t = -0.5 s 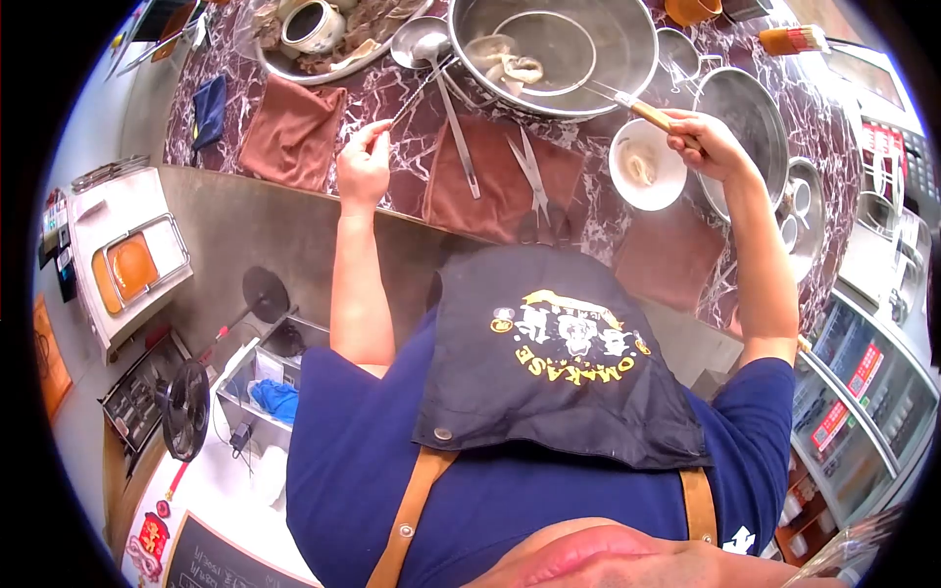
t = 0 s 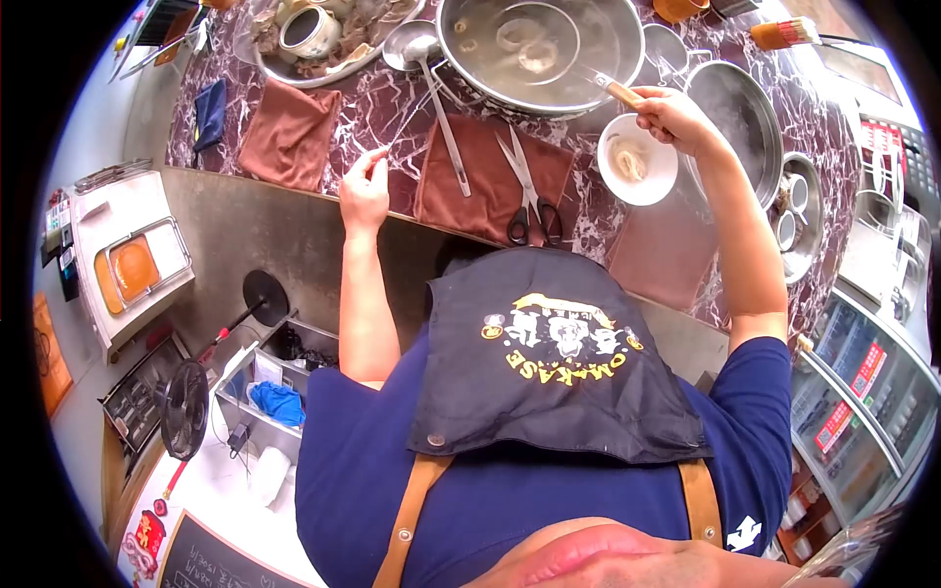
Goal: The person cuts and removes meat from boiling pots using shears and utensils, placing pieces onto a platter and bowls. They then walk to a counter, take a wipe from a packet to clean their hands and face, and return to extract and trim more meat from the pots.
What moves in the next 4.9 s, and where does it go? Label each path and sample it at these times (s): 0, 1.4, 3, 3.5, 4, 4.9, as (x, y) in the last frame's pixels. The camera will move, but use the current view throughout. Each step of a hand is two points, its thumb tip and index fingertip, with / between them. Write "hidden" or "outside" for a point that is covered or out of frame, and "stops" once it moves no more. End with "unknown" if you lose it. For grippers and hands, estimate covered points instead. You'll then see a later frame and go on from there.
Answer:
wire skimmer with wooden handle: (582, 72) (639, 85) hidden (589, 78) stops
thin metal meat hook: (412, 115) outside hidden hidden hidden outside
black-handled kitchen shears: (528, 191) (528, 191) (528, 191) (528, 188) (528, 186) (555, 100)
long pale strip of intestine: (526, 50) (586, 26) hidden hidden (618, 14) (486, 24)
left hand: (380, 161)/(383, 151) outside unknown
right hand: (640, 108)/(624, 100) (694, 165)/(678, 140) unknown

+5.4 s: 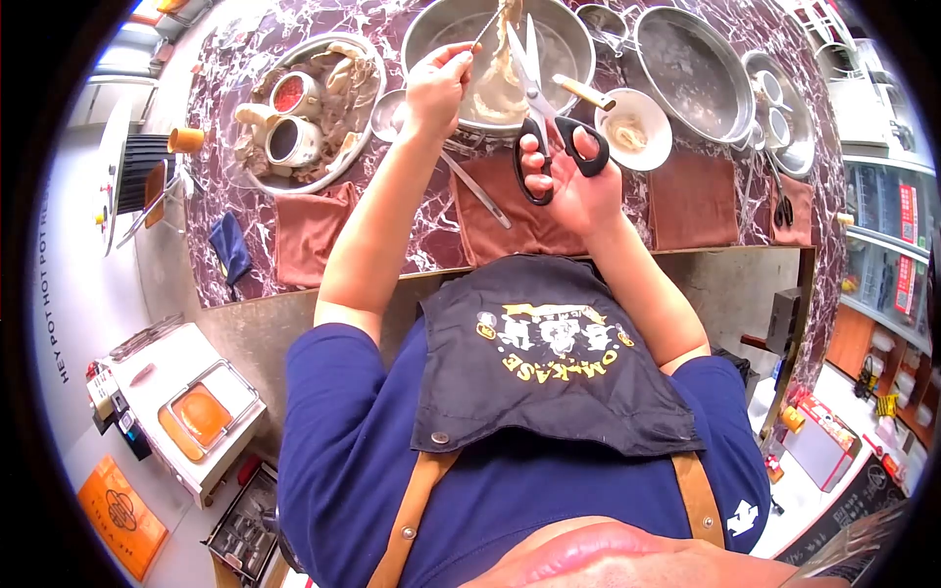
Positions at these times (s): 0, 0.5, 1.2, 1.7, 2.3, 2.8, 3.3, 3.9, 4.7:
wire skimmer with wooden handle: (557, 79) (557, 79) (557, 79) (557, 79) (558, 56) (587, 54) (602, 47) (569, 56) (578, 66)
thin metal meat hook: (487, 26) (491, 39) (492, 42) (430, 40) (493, 91) (520, 91) (477, 12) (466, 50) (456, 93)
black-handled kitchen shears: (541, 107) (536, 104) (532, 112) (551, 207) stops
long pale strip of intestine: (500, 62) (505, 52) (511, 43) (486, 71) (509, 99) (538, 96) (512, 29) outside (549, 25)
left hand: (470, 54)/(478, 45) (475, 67)/(483, 59) (475, 73)/(483, 64) (415, 70)/(424, 60) (461, 102)/(463, 101) (507, 97)/(508, 97) (441, 36)/(453, 28) outside (432, 107)/(434, 105)
right hand: (590, 134)/(539, 120) (580, 120)/(539, 113) (564, 129)/(534, 121) (585, 216)/(581, 203) (587, 79)/(582, 81) (623, 97)/(618, 92) (650, 102)/(646, 81) (623, 101)/(610, 92) (651, 118)/(631, 106)

